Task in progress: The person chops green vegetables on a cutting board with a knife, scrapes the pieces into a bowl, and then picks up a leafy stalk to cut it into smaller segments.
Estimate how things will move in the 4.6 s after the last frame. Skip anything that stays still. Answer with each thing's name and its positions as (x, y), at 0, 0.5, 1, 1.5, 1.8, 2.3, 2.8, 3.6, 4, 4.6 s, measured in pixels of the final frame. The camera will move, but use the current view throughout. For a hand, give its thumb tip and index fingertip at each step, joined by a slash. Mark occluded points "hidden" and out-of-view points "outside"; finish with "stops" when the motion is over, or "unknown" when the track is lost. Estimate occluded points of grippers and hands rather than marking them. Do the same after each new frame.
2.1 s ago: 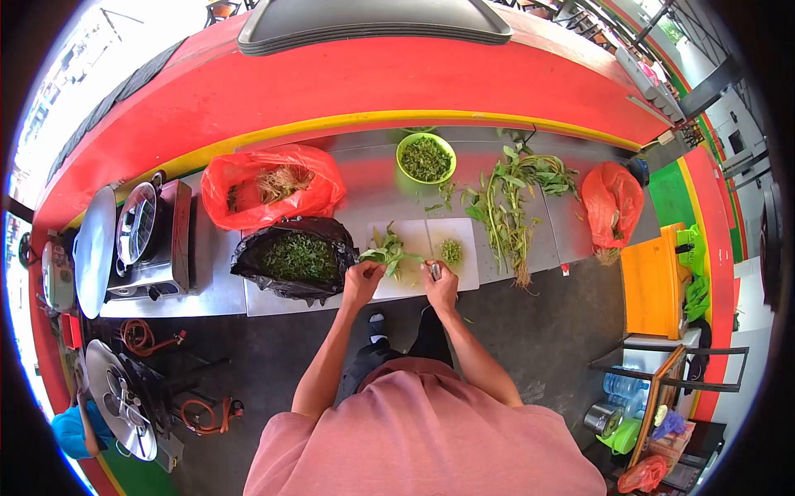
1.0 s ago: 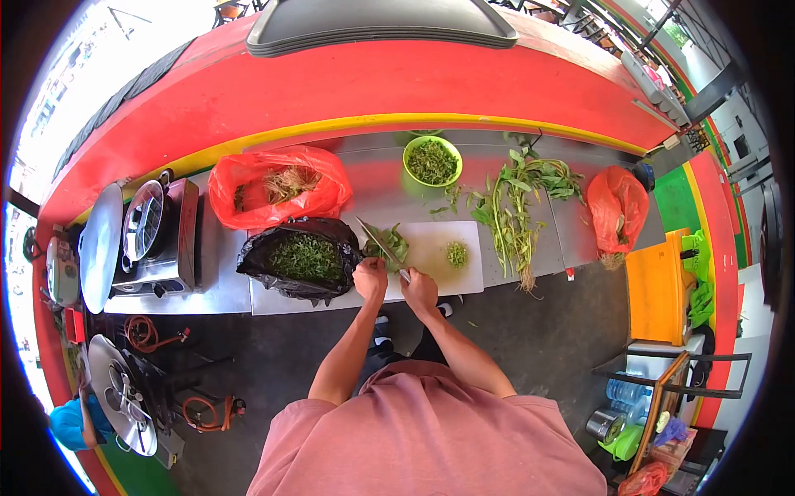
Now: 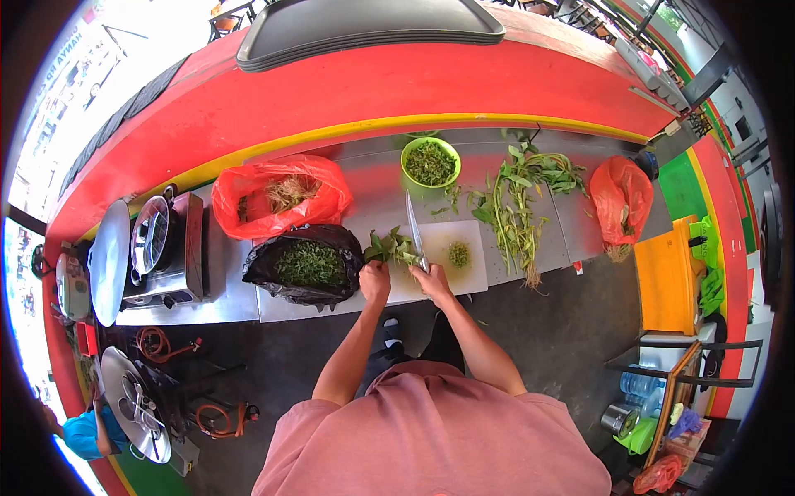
kitchen knife: (416, 236) (430, 228) (437, 223) (404, 231) (399, 232) (418, 229) (415, 233) (421, 239) (402, 237) (376, 218)
bunch of green leaves: (390, 249) (389, 248) (389, 246) (383, 246) (380, 247) (385, 246) (387, 248) (386, 249) (383, 248) (371, 246)
left hand: (385, 260)/(381, 261) (375, 258)/(374, 264) (372, 258)/(368, 262) (372, 257)/(368, 260) (373, 258)/(370, 263) (374, 259)/(371, 263) (375, 260)/(370, 262) (370, 257)/(366, 261) stops
right hand: (410, 264)/(417, 272) (415, 256)/(422, 265) (419, 250)/(421, 260) (402, 254)/(413, 256) (405, 254)/(413, 258) (409, 250)/(417, 259) (410, 256)/(419, 264) (408, 261)/(415, 262) (395, 262)/(402, 264) (381, 241)/(392, 243)

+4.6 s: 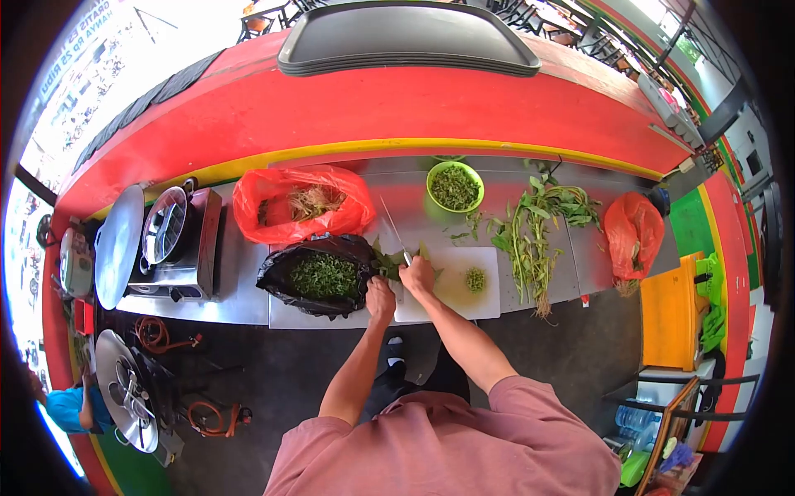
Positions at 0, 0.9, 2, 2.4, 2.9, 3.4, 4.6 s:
kitchen knife: (397, 237) (437, 253) (433, 264) stops
bunch of green leaves: (390, 264) (419, 264) (415, 270) stops
left hand: (386, 275)/(380, 276) (395, 258)/(400, 260) (410, 280)/(407, 281) stops
right hand: (401, 260)/(411, 263) (433, 277)/(438, 279) (434, 288)/(441, 289) (428, 290)/(435, 291) (428, 289)/(439, 292) (429, 290)/(437, 291) (420, 289)/(437, 282)

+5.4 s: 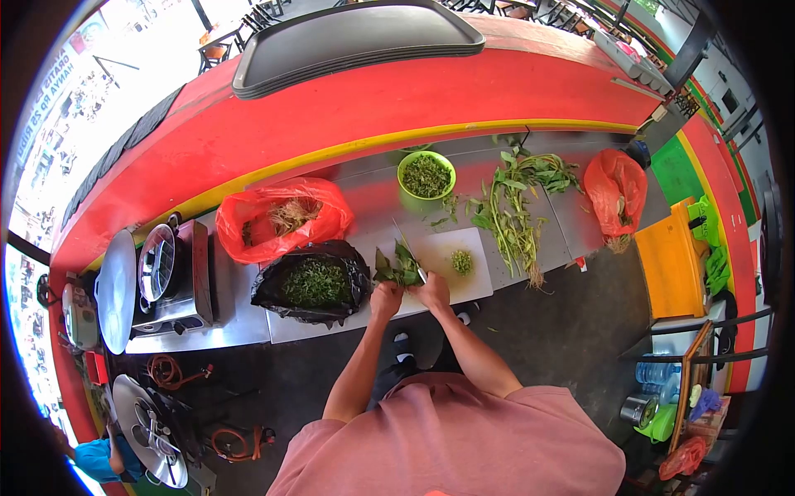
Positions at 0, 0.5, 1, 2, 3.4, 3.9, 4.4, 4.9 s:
kitchen knife: (412, 254) (412, 255) (413, 255) (405, 254) (399, 252) (407, 230) (402, 258) (426, 248)
right hand: (407, 284)/(425, 275) (412, 283)/(425, 277) (418, 279)/(425, 278) (407, 283)/(417, 274) (407, 276)/(416, 276) (407, 258)/(414, 262) (409, 285)/(413, 284) (421, 270)/(427, 273)

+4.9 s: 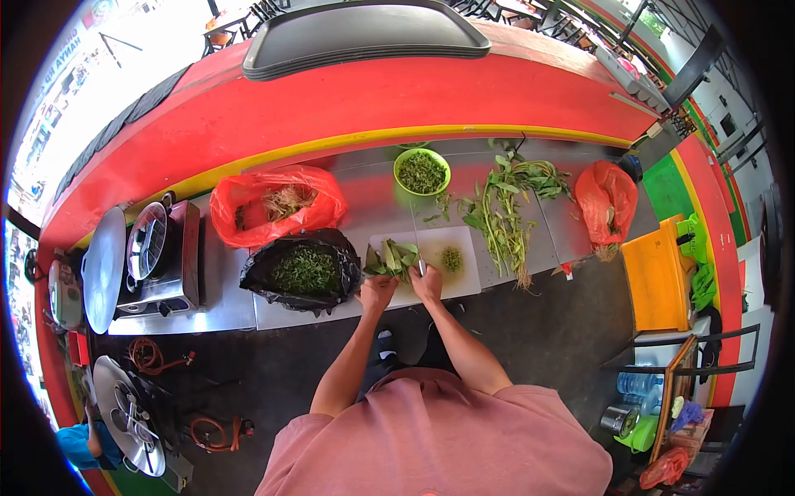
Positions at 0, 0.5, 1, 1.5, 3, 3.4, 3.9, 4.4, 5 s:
kitchen knife: (417, 243) (407, 247) (402, 250) (455, 277) (447, 271) (435, 273) (439, 278) (437, 279) (433, 262)
left hand: (397, 274)/(392, 275) (398, 277)/(392, 276) (395, 280)/(391, 278) (385, 281)/(407, 276) (410, 270)/(412, 264) (411, 270)/(412, 265) (413, 271)/(415, 264) (419, 269)/(420, 266) (420, 270)/(424, 265)
right hand: (411, 264)/(417, 268) (411, 271)/(416, 273) (410, 275)/(416, 278) (450, 301)/(451, 303) (455, 290)/(456, 292) (447, 292)/(446, 294) (448, 299)/(448, 296) (446, 302)/(448, 297) (445, 280)/(446, 285)

